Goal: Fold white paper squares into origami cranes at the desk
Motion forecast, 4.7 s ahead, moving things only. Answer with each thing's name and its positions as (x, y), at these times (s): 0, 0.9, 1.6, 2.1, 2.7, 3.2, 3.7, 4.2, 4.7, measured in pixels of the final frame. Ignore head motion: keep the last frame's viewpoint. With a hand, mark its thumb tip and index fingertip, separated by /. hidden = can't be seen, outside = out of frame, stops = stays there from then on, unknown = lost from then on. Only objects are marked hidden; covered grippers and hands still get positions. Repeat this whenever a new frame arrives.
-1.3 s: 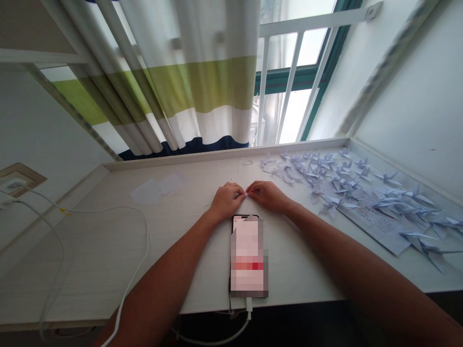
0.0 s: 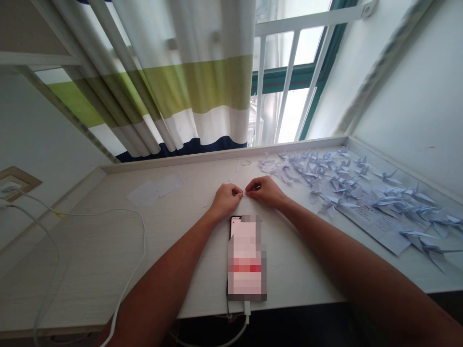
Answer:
partly folded white origami paper: (244, 193) (243, 193) (240, 198) (239, 203) (238, 200) stops
left hand: (241, 194)/(243, 195) (241, 193)/(243, 194) (235, 194)/(239, 194) (238, 199)/(239, 200) (235, 196)/(239, 200) (236, 198)/(239, 201) (233, 202)/(237, 200) (231, 203)/(234, 200) (234, 202)/(238, 202)
right hand: (248, 193)/(246, 192) (246, 192)/(244, 192) (250, 194)/(241, 191) (245, 201)/(243, 204) (243, 201)/(241, 201) (245, 201)/(240, 203) (249, 199)/(240, 196) (241, 201)/(237, 200) (239, 201)/(238, 203)

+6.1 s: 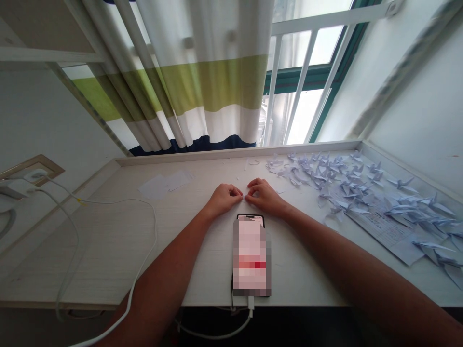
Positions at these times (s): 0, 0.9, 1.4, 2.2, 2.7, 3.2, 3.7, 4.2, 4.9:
left hand: (242, 197)/(241, 200) (242, 198)/(242, 200) (242, 198)/(242, 192) (246, 196)/(242, 193) (247, 195)/(243, 192) stops
right hand: (247, 196)/(248, 200) (247, 198)/(248, 200) (246, 199)/(243, 190) (249, 197)/(244, 194) stops

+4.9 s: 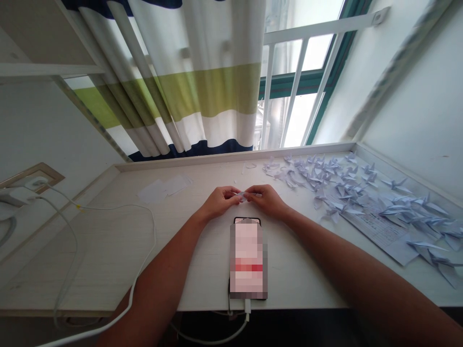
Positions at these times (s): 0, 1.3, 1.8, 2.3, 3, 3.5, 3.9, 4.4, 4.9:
left hand: (243, 197)/(243, 195) (241, 198)/(242, 202) (243, 200)/(242, 197) (241, 201)/(242, 197) (245, 206)/(248, 204) (242, 204)/(245, 207) (242, 202)/(244, 204) stops
right hand: (245, 194)/(243, 198) (246, 197)/(245, 200) (246, 199)/(245, 197) (245, 198)/(244, 196) (253, 205)/(243, 204) (247, 204)/(245, 206) stops

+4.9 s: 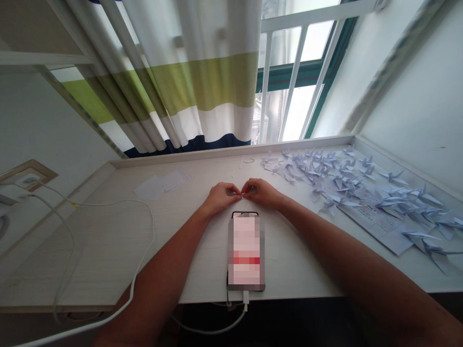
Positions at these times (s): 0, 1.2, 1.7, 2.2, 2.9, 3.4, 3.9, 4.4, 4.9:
partly folded white origami paper: (242, 195) (242, 187) (246, 178) (244, 177) (243, 177) (242, 179) stops
left hand: (242, 196)/(241, 195) (246, 190)/(248, 184) (246, 181)/(247, 181) (243, 176)/(240, 177) (247, 178)/(242, 177) (245, 177)/(240, 176) (245, 177)/(242, 179) (244, 177)/(236, 175) (245, 179)/(236, 177)
right hand: (244, 195)/(242, 194) (246, 186)/(246, 182) (245, 178)/(248, 172) (243, 178)/(244, 182) (243, 176)/(243, 175) (244, 175)/(245, 175) (243, 175)/(245, 176) (242, 178)/(244, 176) (242, 177)/(250, 177)

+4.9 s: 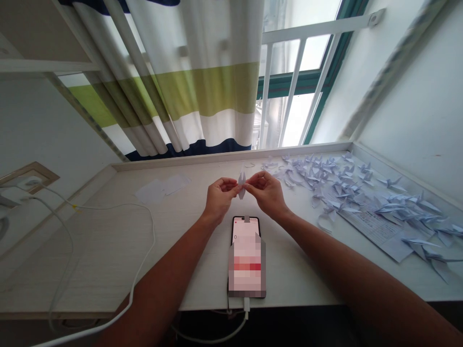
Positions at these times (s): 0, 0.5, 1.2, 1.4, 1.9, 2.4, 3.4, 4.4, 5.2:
right hand: (242, 182)/(250, 182) (244, 184)/(251, 182) (242, 194)/(235, 193) (242, 195)/(237, 195) (246, 185)/(248, 189) (245, 185)/(247, 188) (246, 187)/(243, 186) (245, 190)/(238, 191) (242, 185)/(246, 183)

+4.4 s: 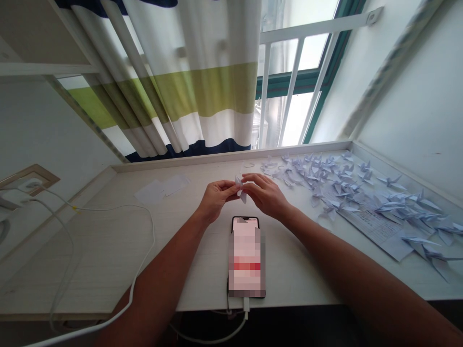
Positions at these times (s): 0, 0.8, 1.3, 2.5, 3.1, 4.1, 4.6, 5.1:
partly folded white origami paper: (241, 190) (243, 190) (241, 191) (244, 196) stops
left hand: (241, 185)/(241, 184) (245, 184)/(239, 183) (246, 185)/(235, 181) (245, 184)/(247, 185) (246, 184)/(246, 186) (249, 188)/(248, 188) stops
right hand: (244, 190)/(238, 191) (242, 185)/(246, 183) (244, 182)/(244, 182) (243, 185)/(244, 185) (244, 185)/(245, 187) (245, 183)/(245, 184) (246, 181)/(246, 186) (244, 185)/(244, 188)

